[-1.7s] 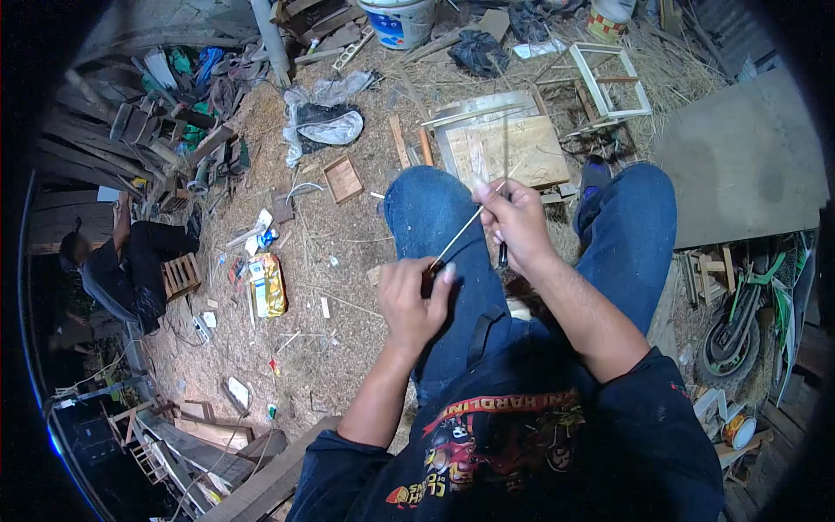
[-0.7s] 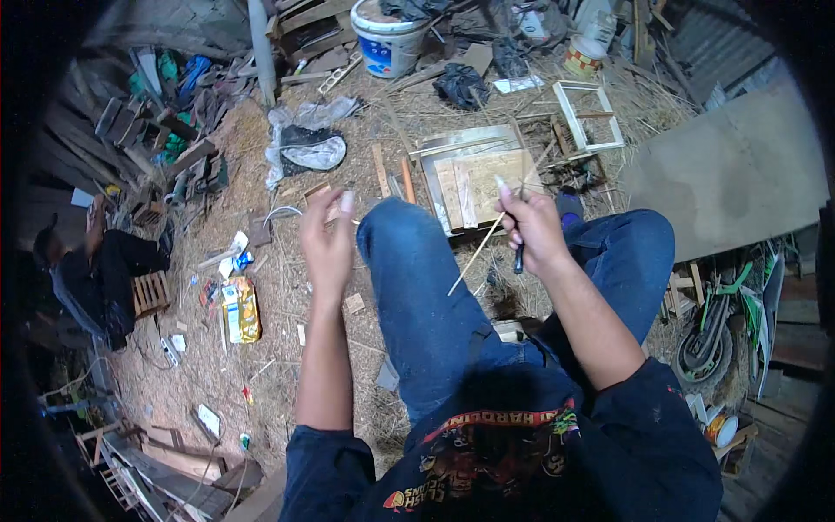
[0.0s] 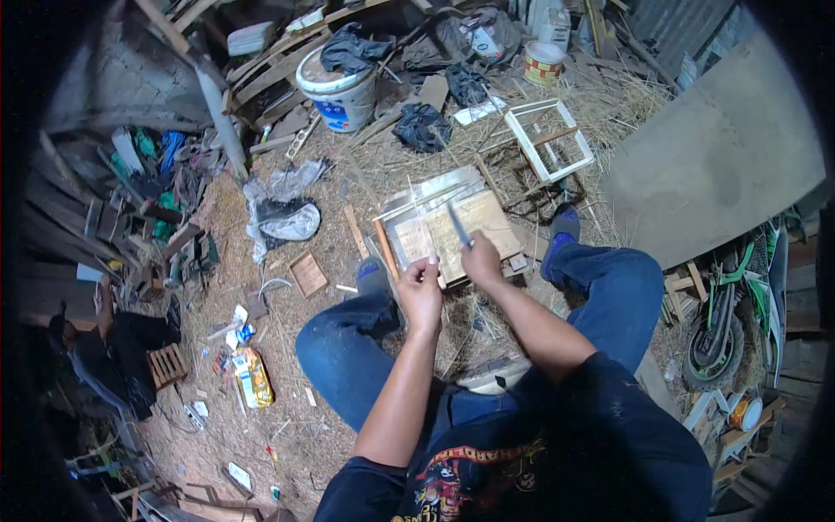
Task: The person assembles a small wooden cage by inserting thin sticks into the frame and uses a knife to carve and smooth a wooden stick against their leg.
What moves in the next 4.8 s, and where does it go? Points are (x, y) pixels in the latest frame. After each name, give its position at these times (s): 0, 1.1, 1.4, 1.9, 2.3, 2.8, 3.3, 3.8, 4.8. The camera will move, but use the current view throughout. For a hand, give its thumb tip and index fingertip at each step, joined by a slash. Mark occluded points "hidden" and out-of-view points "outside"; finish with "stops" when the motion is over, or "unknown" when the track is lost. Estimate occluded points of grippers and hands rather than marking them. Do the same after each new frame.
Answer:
thin wooden stick: (425, 245) (543, 206) (537, 212) (547, 193) (590, 149) (588, 186) (542, 205) (531, 216) hidden
knife with black handle: (462, 232) (474, 240) stops
small wooden cage frame: (538, 154) (538, 154) (542, 145) (524, 132) (504, 93) (452, 175) (437, 223) (441, 236) (437, 241)
left hand: (431, 258)/(435, 263) (507, 225)/(496, 233) (543, 150)/(534, 139) (523, 124)/(516, 125) (479, 77)/(467, 96) (345, 216)/(356, 216) (366, 262)/(372, 262) (380, 272)/(388, 271) (361, 215)/(353, 214)
right hand: (465, 245)/(470, 243) (562, 173)/(553, 178) (554, 185)/(546, 186) (560, 163)/(553, 162) (590, 140)/(586, 140) (579, 148)/(574, 153) (527, 178)/(531, 191) (513, 193)/(518, 205) (504, 171)/(503, 172)

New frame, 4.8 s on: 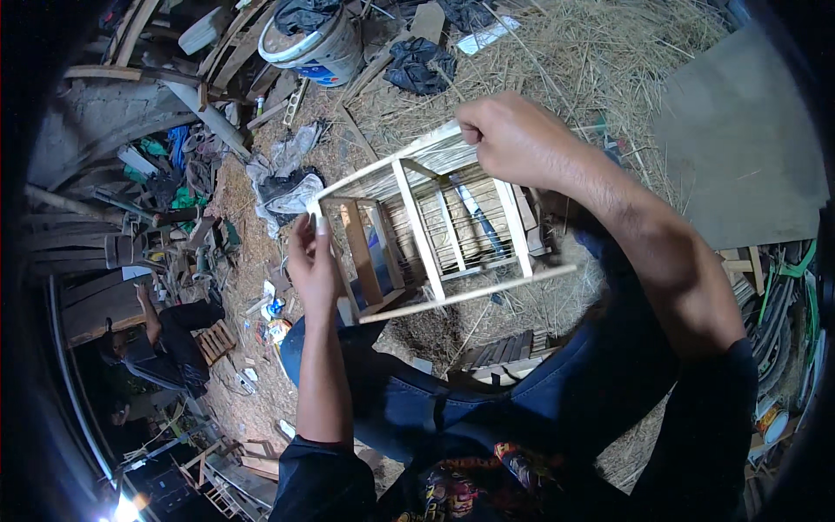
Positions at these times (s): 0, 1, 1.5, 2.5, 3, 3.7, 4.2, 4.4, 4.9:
thin wooden stick: hidden (538, 155) (537, 158) (532, 147) (525, 137) (536, 144) stops
left hand: (312, 224)/(312, 217) (421, 216)/(396, 187) (421, 215)/(397, 189) (423, 212)/(396, 188) (423, 212)/(397, 187) (420, 213)/(396, 186) (420, 213)/(396, 188) stops
right hand: (484, 142)/(485, 143) (487, 163)/(482, 166) (482, 164)/(481, 168) (473, 152)/(474, 153) (469, 154)/(474, 152) (480, 152)/(478, 154) (479, 154)/(476, 155) (479, 155)/(477, 156) (464, 155)/(470, 153)

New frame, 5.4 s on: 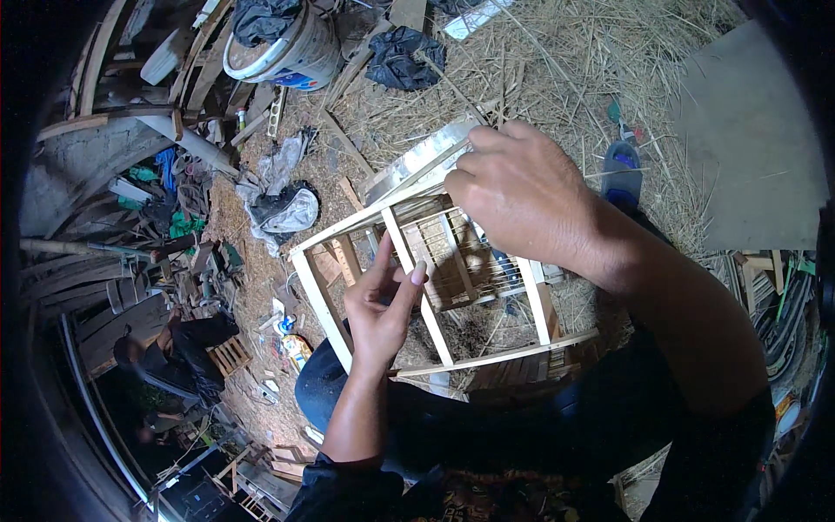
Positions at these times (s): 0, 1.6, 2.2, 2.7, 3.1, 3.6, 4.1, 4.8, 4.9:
thin wooden stick: (541, 176) (546, 175) (544, 176) (556, 177) (559, 180) (560, 195) (576, 223) (596, 125) (584, 130)
small wooden cage frame: (425, 277) (426, 277) (426, 276) (427, 276) (428, 276) (425, 267) (434, 250) (546, 23) (547, 19)
left hand: (422, 271)/(389, 232) (419, 268)/(390, 232) (421, 268)/(390, 232) (422, 269)/(390, 231) (420, 267)/(390, 234) (323, 278)/(296, 262) (315, 283)/(329, 289) outside outside
right hand: (480, 194)/(478, 187) (475, 195)/(477, 188) (480, 199)/(478, 193) (479, 199)/(480, 194) (484, 199)/(481, 196) (492, 186)/(500, 186) (534, 191)/(550, 197) (603, 73)/(607, 81) (594, 84)/(597, 87)

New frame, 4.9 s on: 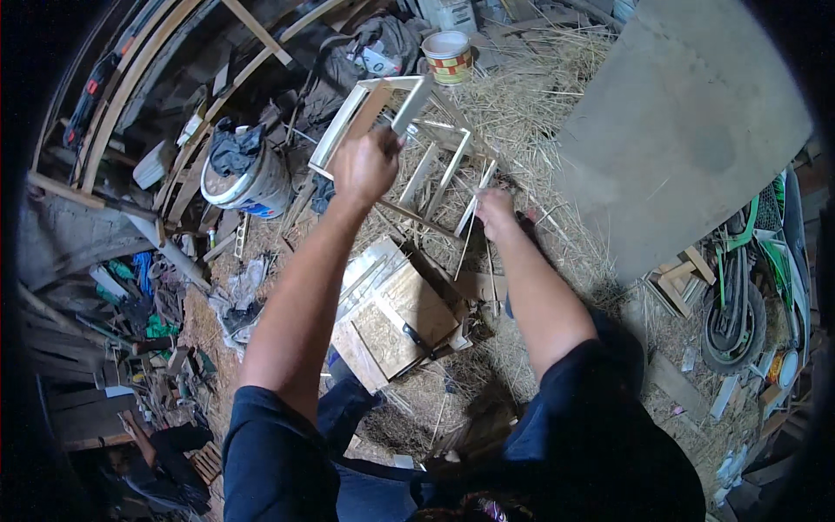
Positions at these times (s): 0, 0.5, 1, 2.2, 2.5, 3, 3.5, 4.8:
thin wooden stick: (471, 228) (470, 236) (451, 250) (291, 495) (332, 519) (352, 512) stops
knife with black handle: (404, 328) (404, 328) (404, 328) (417, 312) (384, 326) (346, 470) (347, 469) (342, 461)
small wooden cage frame: (410, 159) (426, 168) (440, 201) stops
left hand: (401, 143)/(390, 142) (458, 200)/(455, 184) (449, 200)/(444, 196) (262, 464)/(269, 454) (307, 486)/(322, 486) (332, 478)/(349, 479) stops
right hand: (472, 189)/(476, 190) (478, 203)/(476, 207) (456, 209)/(456, 209) (419, 322)/(427, 313) (390, 348)/(387, 333) (364, 481)/(340, 479) (368, 475)/(338, 477) (360, 468)/(336, 468)

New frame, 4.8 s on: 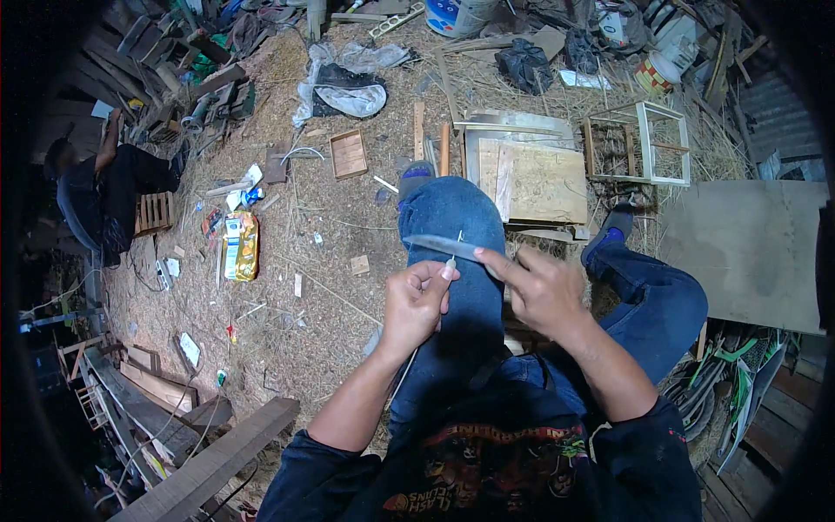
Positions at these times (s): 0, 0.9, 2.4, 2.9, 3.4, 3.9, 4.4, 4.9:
knife with black handle: (470, 253) (477, 244) (487, 246) (492, 246) (491, 247) (487, 252) (485, 253) (487, 247)
right hand: (507, 269)/(484, 251) (519, 274)/(488, 251) (526, 276)/(497, 252) (529, 274)/(501, 251) (528, 275)/(501, 252) (524, 272)/(498, 251) (517, 277)/(495, 259) (522, 272)/(497, 251)

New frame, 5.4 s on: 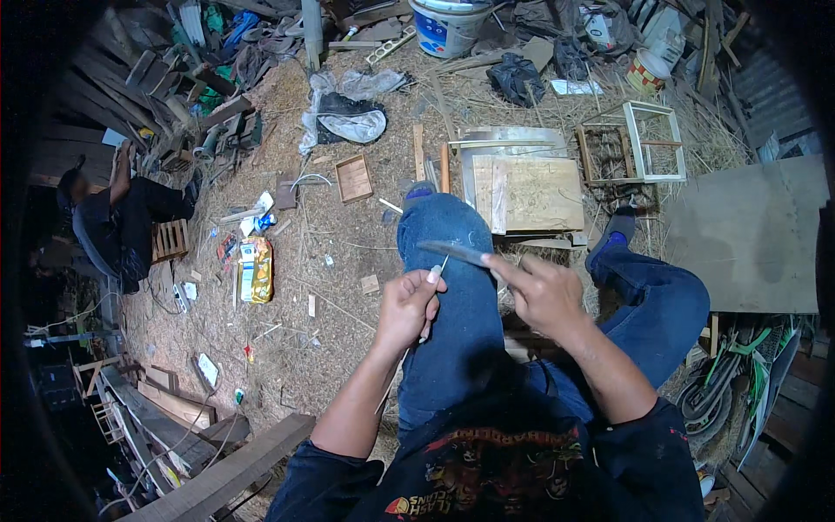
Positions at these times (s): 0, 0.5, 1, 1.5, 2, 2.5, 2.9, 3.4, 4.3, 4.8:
thin wooden stick: (414, 334) (416, 329) (405, 313) (403, 314) (401, 317) (404, 316) stops
knife with black handle: (478, 258) (482, 250) (463, 251) (464, 247) (464, 244) (465, 247) (466, 250) (465, 248) (475, 241) (464, 247)
left hand: (435, 270)/(441, 291) (435, 269)/(443, 289) (436, 250)/(428, 269) (439, 249)/(433, 273) (439, 250)/(434, 276) (444, 254)/(437, 278) (444, 260)/(434, 279) (441, 254)/(436, 276) (436, 253)/(433, 274) (438, 257)/(428, 274)
right hand: (514, 279)/(486, 260) (519, 271)/(492, 250) (497, 270)/(473, 249) (493, 265)/(472, 245) (492, 260)/(474, 241) (493, 266)/(474, 245) (495, 271)/(476, 250) (493, 265)/(475, 246) (494, 264)/(479, 244) (490, 269)/(474, 248)

